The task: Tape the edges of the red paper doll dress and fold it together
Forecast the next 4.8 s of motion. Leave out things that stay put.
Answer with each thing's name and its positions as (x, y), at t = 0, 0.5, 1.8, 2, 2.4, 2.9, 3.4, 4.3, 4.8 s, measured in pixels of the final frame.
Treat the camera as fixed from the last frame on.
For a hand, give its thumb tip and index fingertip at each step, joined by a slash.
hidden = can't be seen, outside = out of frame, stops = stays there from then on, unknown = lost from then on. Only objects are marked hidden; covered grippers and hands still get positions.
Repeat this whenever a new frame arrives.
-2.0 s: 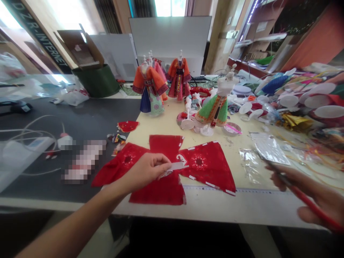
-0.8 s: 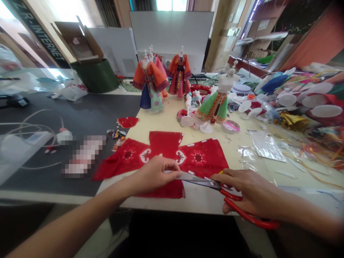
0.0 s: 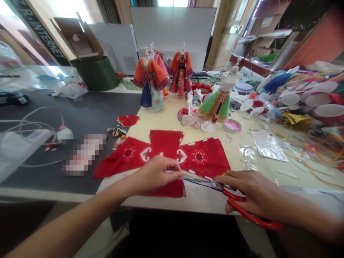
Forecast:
red and yellow scissors: (227, 191) (226, 190) (235, 187) (232, 186) (226, 188) stops
left hand: (183, 174)/(182, 179) (183, 175)/(182, 179) (177, 172)/(174, 178) (178, 173)/(176, 179) (179, 174)/(178, 180) (179, 175)/(178, 181) stops
right hand: (227, 200)/(213, 183) (227, 198)/(213, 182) (235, 213)/(218, 174) (231, 208)/(214, 175) (227, 215)/(211, 179) (225, 210)/(210, 179) stops

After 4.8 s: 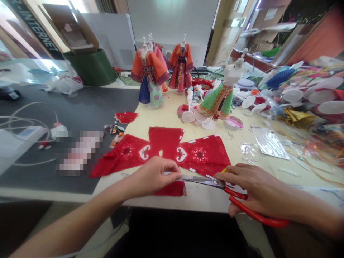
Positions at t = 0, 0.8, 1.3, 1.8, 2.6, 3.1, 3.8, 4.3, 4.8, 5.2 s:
red and yellow scissors: (228, 188) (227, 188) (228, 188) (228, 188) (239, 180) (225, 183) (215, 185) (216, 184) (228, 174) (221, 186)
roll of double-sided tape: (169, 174) (169, 174) (169, 175) (169, 174) (167, 170) (173, 173) (178, 175) (177, 175) (175, 171) (126, 149)
small white tape piece: hidden hidden hidden hidden hidden hidden hidden hidden (193, 141) (187, 161)
left hand: (181, 175)/(180, 181) (181, 176)/(179, 183) (181, 176)/(180, 183) (181, 175)/(180, 183) (177, 161)/(173, 167) (180, 159)/(177, 165) (183, 157)/(181, 164) (181, 158)/(179, 164) (178, 160)/(177, 164) (140, 150)/(137, 142)
right hand: (229, 211)/(213, 180) (226, 205)/(214, 181) (229, 194)/(214, 180) (229, 195)/(214, 181) (234, 202)/(224, 168) (218, 203)/(212, 173) (204, 201)/(204, 172) (205, 196)/(205, 173) (218, 181)/(221, 162) (216, 193)/(213, 175)

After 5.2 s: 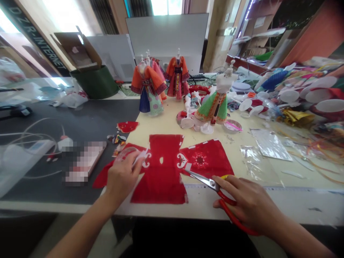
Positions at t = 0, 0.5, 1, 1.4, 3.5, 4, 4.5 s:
red and yellow scissors: (221, 192) (220, 202) (221, 211) (223, 214) hidden (292, 184) (292, 184)
roll of double-sided tape: (128, 158) (126, 166) stops
small white tape piece: (188, 167) (182, 185) (181, 193) (177, 187) (171, 172) (178, 180) (188, 200)
small white tape piece: hidden hidden hidden (183, 196) (177, 188) (177, 201) (179, 229)
left hand: (141, 159)/(138, 151) (157, 173)/(157, 171) (183, 190)/(181, 197) (179, 185)/(178, 192) (172, 183)/(170, 174) (176, 187)/(178, 183) (186, 203)/(193, 204)
right hand: (218, 199)/(214, 180) (218, 206)/(210, 192) (217, 218)/(207, 198) (224, 236)/(211, 202) unknown

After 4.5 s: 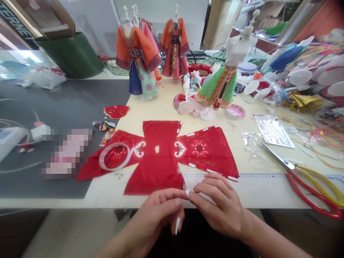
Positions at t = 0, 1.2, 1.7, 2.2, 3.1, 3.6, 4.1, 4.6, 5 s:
small white tape piece: (188, 193) (199, 196) (185, 186) (181, 185) stops
small white tape piece: (177, 225) (173, 233) (157, 192) (156, 189) (157, 188) (159, 186) stops
left hand: (186, 198)/(192, 197) (184, 205)/(189, 206) (175, 210)/(181, 196) (174, 205)/(179, 193) (174, 202)/(180, 192) (177, 207)/(182, 187) (178, 208)/(182, 181) stops
right hand: (202, 200)/(190, 197) (208, 195)/(203, 200) (195, 187)/(188, 188) (191, 187)/(184, 187) (190, 191)/(184, 192) (190, 186)/(185, 189) (195, 182)/(191, 185) (193, 189)/(186, 190) (193, 189)/(185, 189)

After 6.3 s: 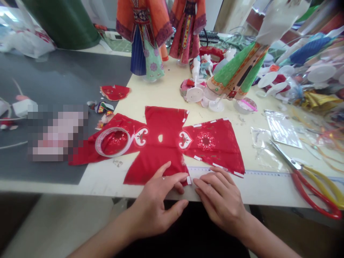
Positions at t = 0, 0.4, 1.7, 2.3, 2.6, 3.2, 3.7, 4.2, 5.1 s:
small white tape piece: (163, 178) (159, 177) hidden hidden hidden (169, 188) (159, 179) (160, 177) (161, 176)
left hand: (182, 200)/(188, 175) (179, 198)/(186, 176) (181, 196)/(175, 155) (182, 195)/(174, 154) (182, 197)/(186, 163) (187, 208)/(199, 190) (184, 198)/(188, 179) (186, 193)/(187, 179) (186, 192)/(186, 176)
right hand: (201, 189)/(193, 183) (197, 191)/(188, 185) (202, 183)/(195, 179) (200, 181)/(194, 185) (203, 166)/(202, 173) (185, 157)/(187, 163) stops

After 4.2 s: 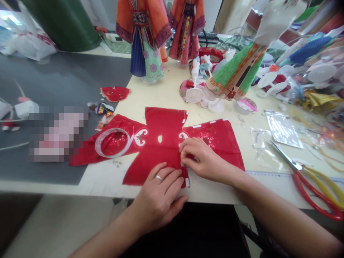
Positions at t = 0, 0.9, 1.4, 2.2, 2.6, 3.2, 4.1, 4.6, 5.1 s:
left hand: (185, 194)/(186, 179) (185, 193)/(186, 177) (186, 195)/(186, 174) stops
right hand: (185, 158)/(186, 164) (184, 158)/(185, 162) (186, 158)/(184, 158) (187, 155)/(184, 152) stops

